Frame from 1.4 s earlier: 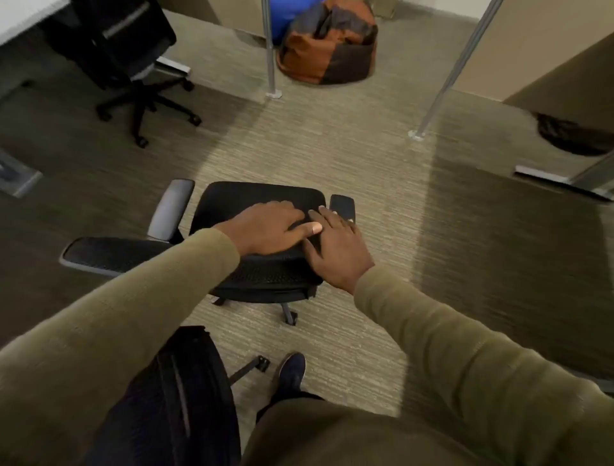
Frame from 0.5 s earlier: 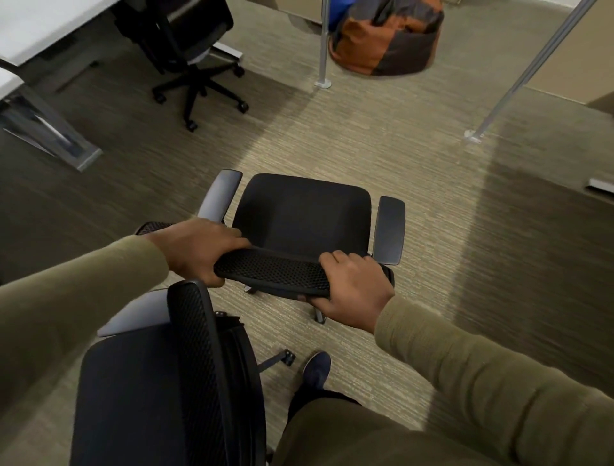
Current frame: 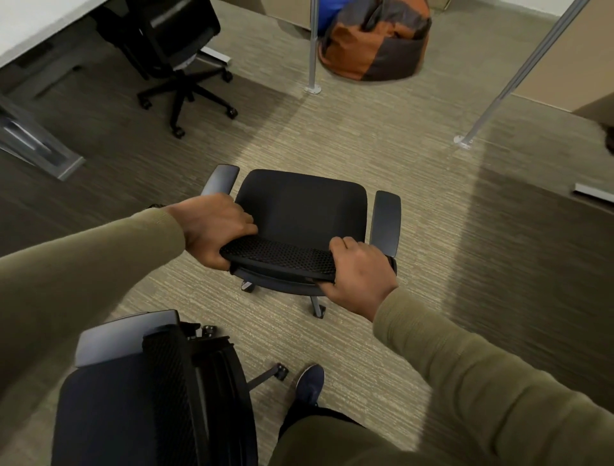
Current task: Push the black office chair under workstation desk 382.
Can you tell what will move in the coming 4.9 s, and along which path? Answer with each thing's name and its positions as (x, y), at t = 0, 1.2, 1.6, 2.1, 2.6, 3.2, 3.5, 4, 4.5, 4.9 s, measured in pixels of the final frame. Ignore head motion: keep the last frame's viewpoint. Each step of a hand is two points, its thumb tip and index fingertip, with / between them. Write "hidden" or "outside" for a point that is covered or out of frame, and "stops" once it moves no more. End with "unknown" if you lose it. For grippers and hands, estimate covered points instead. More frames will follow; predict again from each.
black mesh-back office chair: (297, 240) (433, 189) (484, 178) (550, 168) (603, 169) outside outside outside outside outside
left hand: (233, 264)/(242, 242) (434, 143)/(434, 131) (506, 117)/(505, 108) (594, 89)/(596, 88) outside outside outside outside outside outside
right hand: (314, 274)/(332, 253) (494, 177)/(519, 165) (559, 154)/(585, 144) outside outside outside outside outside outside outside

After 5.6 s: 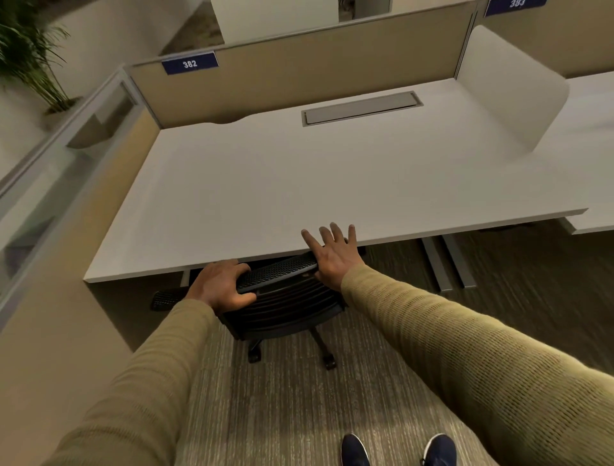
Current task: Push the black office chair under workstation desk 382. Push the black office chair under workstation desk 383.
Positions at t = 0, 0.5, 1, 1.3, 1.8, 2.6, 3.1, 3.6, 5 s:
black mesh-back office chair: (280, 303) (292, 307) (283, 276) stops
left hand: (257, 294)/(250, 270) (332, 278)/(319, 244) (498, 332)/(476, 277) outside outside outside unknown
right hand: (312, 272)/(307, 227) (342, 287)/(356, 235) (508, 353)/(542, 305) outside outside unknown

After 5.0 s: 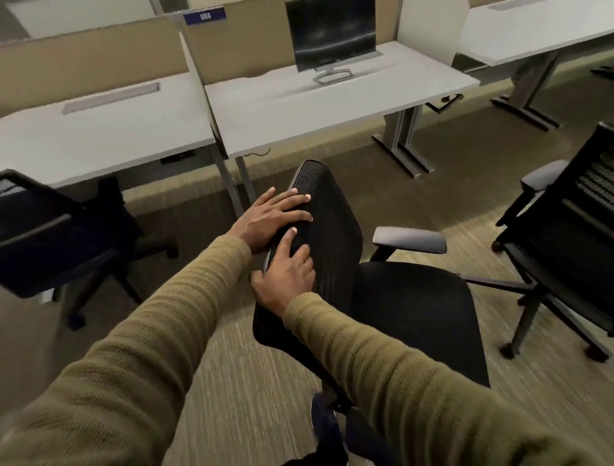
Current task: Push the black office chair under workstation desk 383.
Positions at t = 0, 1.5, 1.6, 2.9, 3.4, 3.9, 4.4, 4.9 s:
black mesh-back office chair: (360, 293) (334, 274) (333, 263) (329, 187) (334, 170) (337, 169) (340, 165) (324, 157)
left hand: (290, 227)/(311, 216) (302, 250)/(282, 231) (304, 235)/(285, 217) (308, 124)/(302, 115) (316, 104)/(310, 99) (330, 99)/(321, 95) (341, 96)/(327, 82) (393, 108)/(390, 76)
right hand: (255, 272)/(295, 230) (365, 266)/(355, 238) (366, 245)/(358, 227) (355, 121)/(352, 116) (362, 99)/(361, 95) (373, 91)/(371, 86) (376, 92)/(387, 63) (394, 109)/(411, 78)

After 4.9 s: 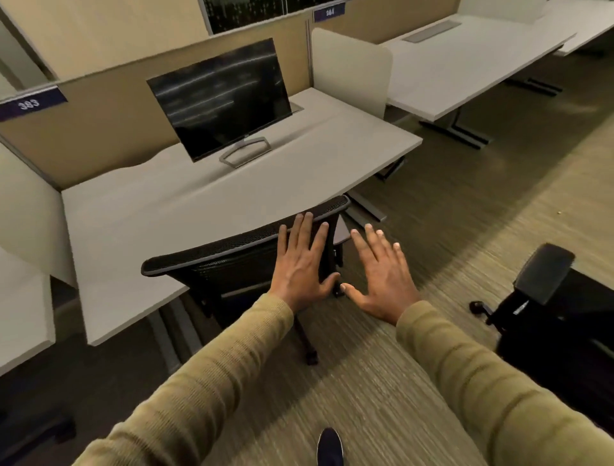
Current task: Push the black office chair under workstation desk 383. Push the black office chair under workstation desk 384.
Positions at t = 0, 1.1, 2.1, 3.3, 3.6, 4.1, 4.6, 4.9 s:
black mesh-back office chair: (566, 331) (566, 331) outside (594, 211) (568, 186) (538, 143) (512, 121) (501, 112)
left hand: (340, 275)/(324, 223) outside outside outside outside outside/(613, 83) (584, 67)/(558, 65) (557, 63)/(533, 60)
right hand: (344, 286)/(360, 231) outside outside outside outside outside (577, 58)/(563, 55) (555, 55)/(542, 52)

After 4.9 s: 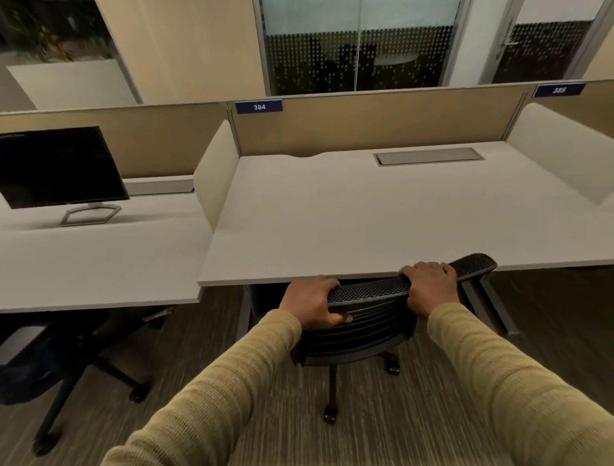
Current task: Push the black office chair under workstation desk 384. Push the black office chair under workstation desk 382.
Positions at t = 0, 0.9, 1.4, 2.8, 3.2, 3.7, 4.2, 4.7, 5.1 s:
black mesh-back office chair: (353, 322) (378, 335) (386, 347) (329, 405) (329, 405) hidden hidden hidden hidden
left hand: (350, 317)/(336, 284) (349, 327)/(329, 295) (350, 334)/(328, 300) outside outside outside outside outside outside
right hand: (411, 295)/(400, 276) (397, 306)/(395, 270) (399, 316)/(399, 272) outside/(47, 452) outside outside outside outside outside

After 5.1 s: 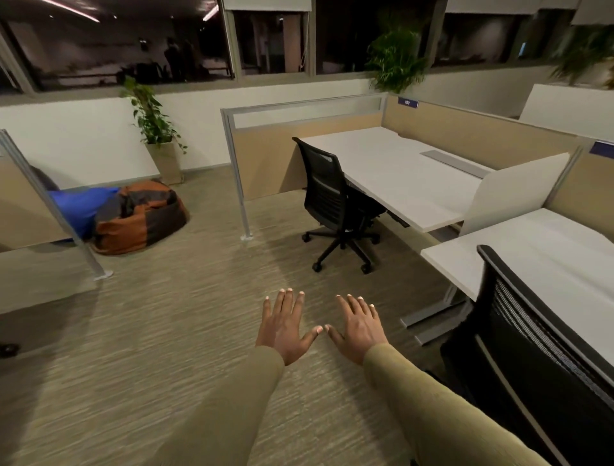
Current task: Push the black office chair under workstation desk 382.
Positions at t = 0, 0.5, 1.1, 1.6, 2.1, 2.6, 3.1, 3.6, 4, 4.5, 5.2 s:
black mesh-back office chair: (336, 200) (336, 200) (336, 200) (336, 200) (326, 206) (332, 213) (326, 217) (327, 223) (334, 225) (345, 224) (354, 228)
left hand: (318, 322)/(298, 288) (304, 236)/(290, 219) (290, 190)/(281, 180) (288, 163)/(283, 154) (304, 148)/(302, 137) (307, 156)/(312, 154) (298, 160)/(302, 157) (293, 164)/(299, 161) (302, 162)/(307, 161) (319, 162)/(323, 161) (328, 165)/(335, 161)
right hand: (325, 320)/(339, 290) (312, 236)/(322, 220) (299, 190)/(307, 180) (297, 160)/(305, 151) (315, 147)/(328, 153) (315, 146)/(328, 158) (306, 149)/(318, 162) (303, 158)/(312, 170) (312, 155)/(319, 167) (329, 154)/(336, 166) (340, 155)/(352, 165)

